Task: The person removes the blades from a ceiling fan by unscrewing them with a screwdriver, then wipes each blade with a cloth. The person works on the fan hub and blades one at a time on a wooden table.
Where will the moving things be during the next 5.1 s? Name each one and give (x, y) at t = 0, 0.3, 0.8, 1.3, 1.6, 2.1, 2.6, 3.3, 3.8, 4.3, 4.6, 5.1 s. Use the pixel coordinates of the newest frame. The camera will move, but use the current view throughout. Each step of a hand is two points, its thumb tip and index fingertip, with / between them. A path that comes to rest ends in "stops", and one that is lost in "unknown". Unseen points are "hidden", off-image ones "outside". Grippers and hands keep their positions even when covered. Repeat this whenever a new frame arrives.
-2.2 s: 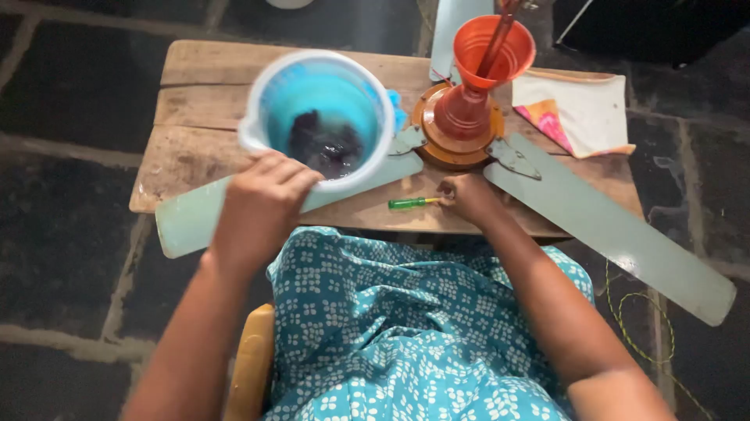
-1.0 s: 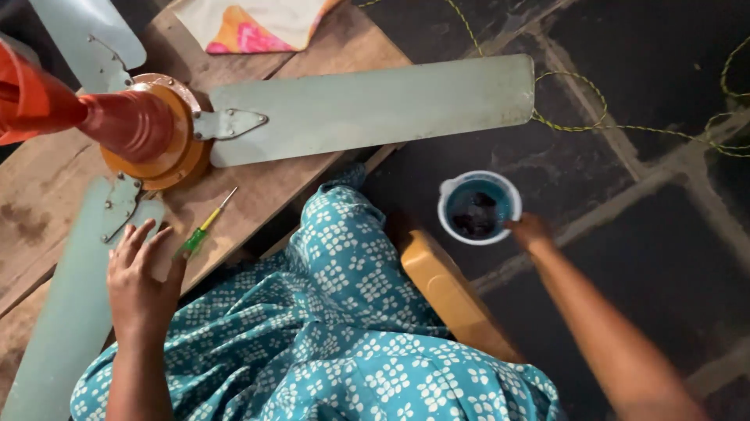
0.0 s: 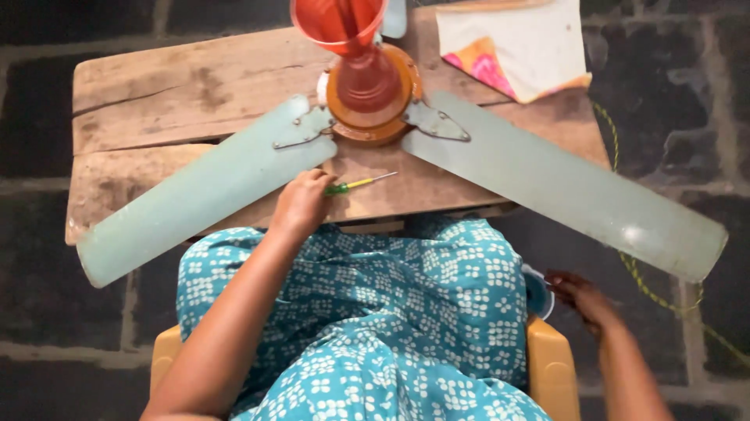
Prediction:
green-handled screwdriver: (354, 185) (354, 185) (357, 184) (447, 83) (454, 84) (431, 76) (444, 60) (436, 61) (400, 84) (410, 85) (410, 77) (412, 97)
ceiling fan with orange hub: (370, 92) (370, 92) (370, 92) (370, 92) (350, 102) (352, 104) (348, 115) (338, 115) (307, 99) stops
pale blue-grey fan blade: (562, 187) (562, 187) (562, 187) (562, 187) (538, 188) (517, 179) (481, 182) (402, 116) stops
left hand: (325, 193)/(334, 180) (322, 187)/(326, 186) (324, 183)/(329, 183) (285, 102)/(272, 84) (298, 101)/(298, 104) (300, 104)/(299, 111) (300, 114)/(296, 116) (286, 117)/(270, 122) (384, 78)/(373, 22) (387, 74)/(393, 40) (380, 72)/(389, 30) (391, 88)/(392, 50)
right hand: (551, 280)/(549, 277) (471, 224)/(468, 211) (367, 186)/(367, 181) (413, 119)/(416, 119) (421, 77)/(421, 76) (400, 75)/(405, 73) (402, 92)/(403, 89) (397, 87)/(396, 83) (399, 106)/(387, 98) (395, 111)/(402, 105) stops

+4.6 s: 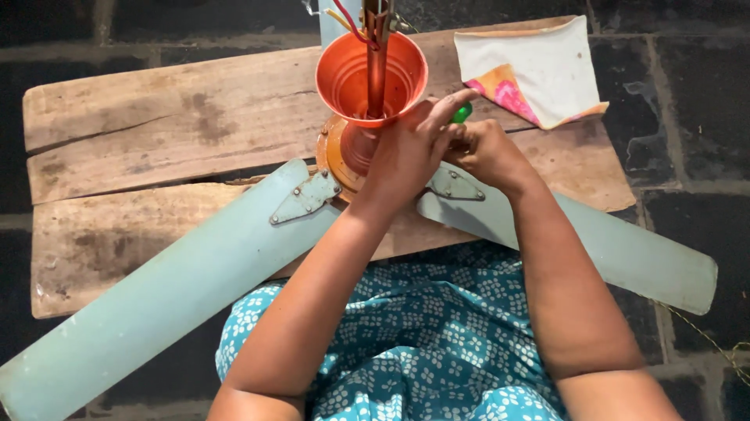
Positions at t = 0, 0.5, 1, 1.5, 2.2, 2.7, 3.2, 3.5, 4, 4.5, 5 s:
green-handled screwdriver: (457, 117) (458, 138) (450, 127) (446, 120) (445, 126) (436, 133) (445, 127) (444, 128) (448, 132) (437, 140) (435, 143)
left hand: (453, 128)/(472, 87) (469, 147)/(479, 111) (457, 134)/(466, 98) (445, 130)/(460, 95) (441, 140)/(457, 106) (440, 143)/(448, 100) (447, 142)/(463, 99) (451, 140)/(444, 113) (451, 148)/(460, 109) (453, 151)/(443, 116) (453, 148)/(426, 133)
right hand: (443, 154)/(442, 150) (443, 148)/(444, 149) (436, 152)/(437, 150) (437, 154)/(431, 145) (433, 154)/(438, 152) (439, 154)/(433, 153) (436, 153)/(439, 151) (435, 152)/(429, 136) (436, 152)/(439, 151) (437, 157)/(431, 144) (435, 155)/(429, 144)

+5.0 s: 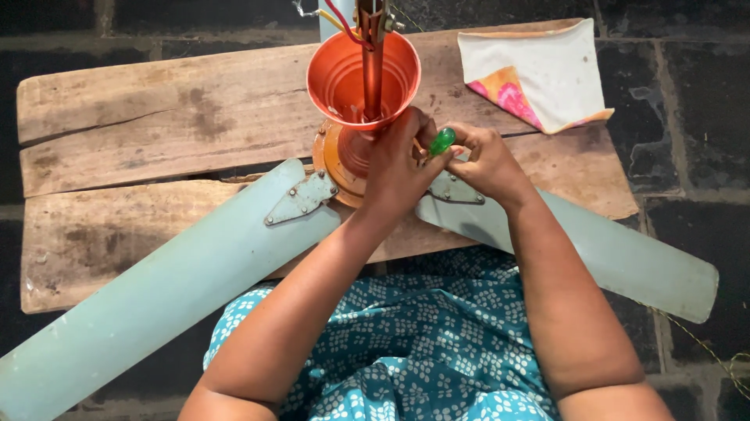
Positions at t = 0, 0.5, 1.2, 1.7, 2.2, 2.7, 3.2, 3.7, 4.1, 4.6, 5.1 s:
green-handled screwdriver: (438, 145) (445, 139) (446, 133) (444, 139) (442, 140) (445, 139) (448, 142) (447, 131) (441, 123) (452, 119) (444, 128)
left hand: (457, 150)/(429, 135) (449, 152)/(450, 121) (445, 146)/(444, 117) (453, 153)/(443, 119) (455, 147)/(442, 126) (453, 147)/(445, 125) (458, 151)/(443, 127) (451, 145)/(443, 118) (438, 138)/(444, 106) (439, 140)/(440, 96) (440, 144)/(440, 118)
right hand: (438, 157)/(433, 146) (438, 156)/(431, 145) (437, 152)/(429, 131) (434, 157)/(428, 124) (437, 152)/(434, 147) (437, 156)/(428, 141) (435, 153)/(434, 139) (433, 162)/(430, 152) (430, 159)/(428, 144) (434, 143)/(435, 127) (429, 149)/(432, 128)

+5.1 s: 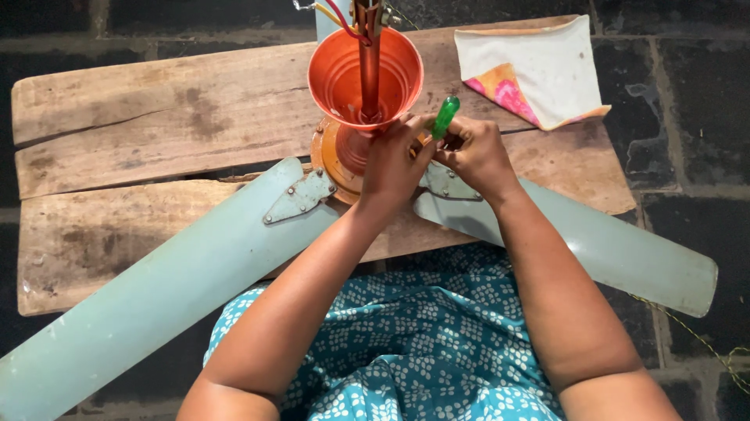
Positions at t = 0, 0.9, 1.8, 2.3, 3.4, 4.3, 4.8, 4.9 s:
left hand: (437, 142)/(437, 116) (440, 146)/(422, 137) (438, 148)/(436, 132) (437, 146)/(427, 134) (446, 144)/(426, 136) (442, 146)/(428, 134) (440, 159)/(430, 150) (441, 159)/(430, 149)
right hand: (426, 147)/(429, 127) (429, 156)/(430, 144) (434, 153)/(427, 145) (442, 161)/(429, 146) (469, 123)/(462, 113) (549, 96)/(547, 83) (439, 169)/(436, 162) (437, 167)/(434, 160)

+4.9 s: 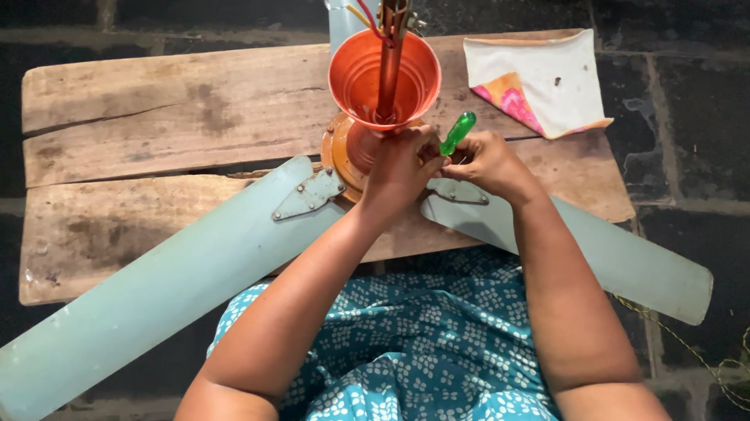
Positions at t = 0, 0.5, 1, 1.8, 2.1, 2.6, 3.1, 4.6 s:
green-handled screwdriver: (452, 140) (452, 140) (451, 141) (448, 149) (444, 145) (433, 148) (434, 142) (433, 134)
left hand: (446, 160)/(435, 150) (444, 160)/(439, 147) (446, 161)/(435, 148) (438, 167)/(439, 148) (441, 164)/(427, 157) (444, 166)/(415, 158) (435, 161)/(418, 151) (441, 155)/(420, 140)
right hand: (441, 169)/(438, 162) (436, 169)/(439, 162) (435, 169)/(431, 157) (435, 172)/(433, 164) (430, 173)/(436, 170) (429, 176)/(425, 170) (428, 175)/(424, 167) (424, 169)/(416, 150)

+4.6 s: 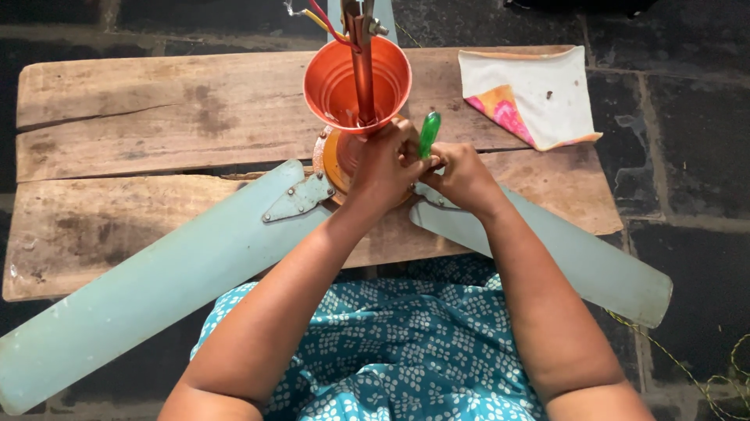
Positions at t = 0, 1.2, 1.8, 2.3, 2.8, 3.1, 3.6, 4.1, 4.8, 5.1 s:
green-handled screwdriver: (428, 141) (441, 153) (430, 151) (423, 160) (413, 147) (413, 142) (408, 134) (410, 133) (412, 128) (370, 156)
pale blue-grey fan blade: (544, 246) (544, 246) (544, 246) (544, 246) (544, 246) (544, 246) (544, 246) (544, 246) (547, 279) (533, 314)
small dark screw: hidden hidden hidden hidden hidden hidden (532, 110) (541, 110) (544, 131) (544, 131)
left hand: (435, 162)/(414, 147) (434, 174)/(429, 164) (433, 173)/(427, 154) (437, 177)/(420, 156) (432, 165)/(432, 155) (432, 160)/(429, 156) (430, 155)/(426, 152) (428, 155)/(422, 150) (429, 167)/(421, 157) (388, 185)/(385, 154)
right hand: (418, 175)/(411, 156) (417, 185)/(411, 167) (415, 194)/(411, 169) (415, 193)/(414, 174) (417, 193)/(420, 184) (419, 194)/(416, 181) (529, 120)/(530, 109) (539, 122)/(540, 106) (457, 244)/(462, 158) (455, 245)/(465, 155)

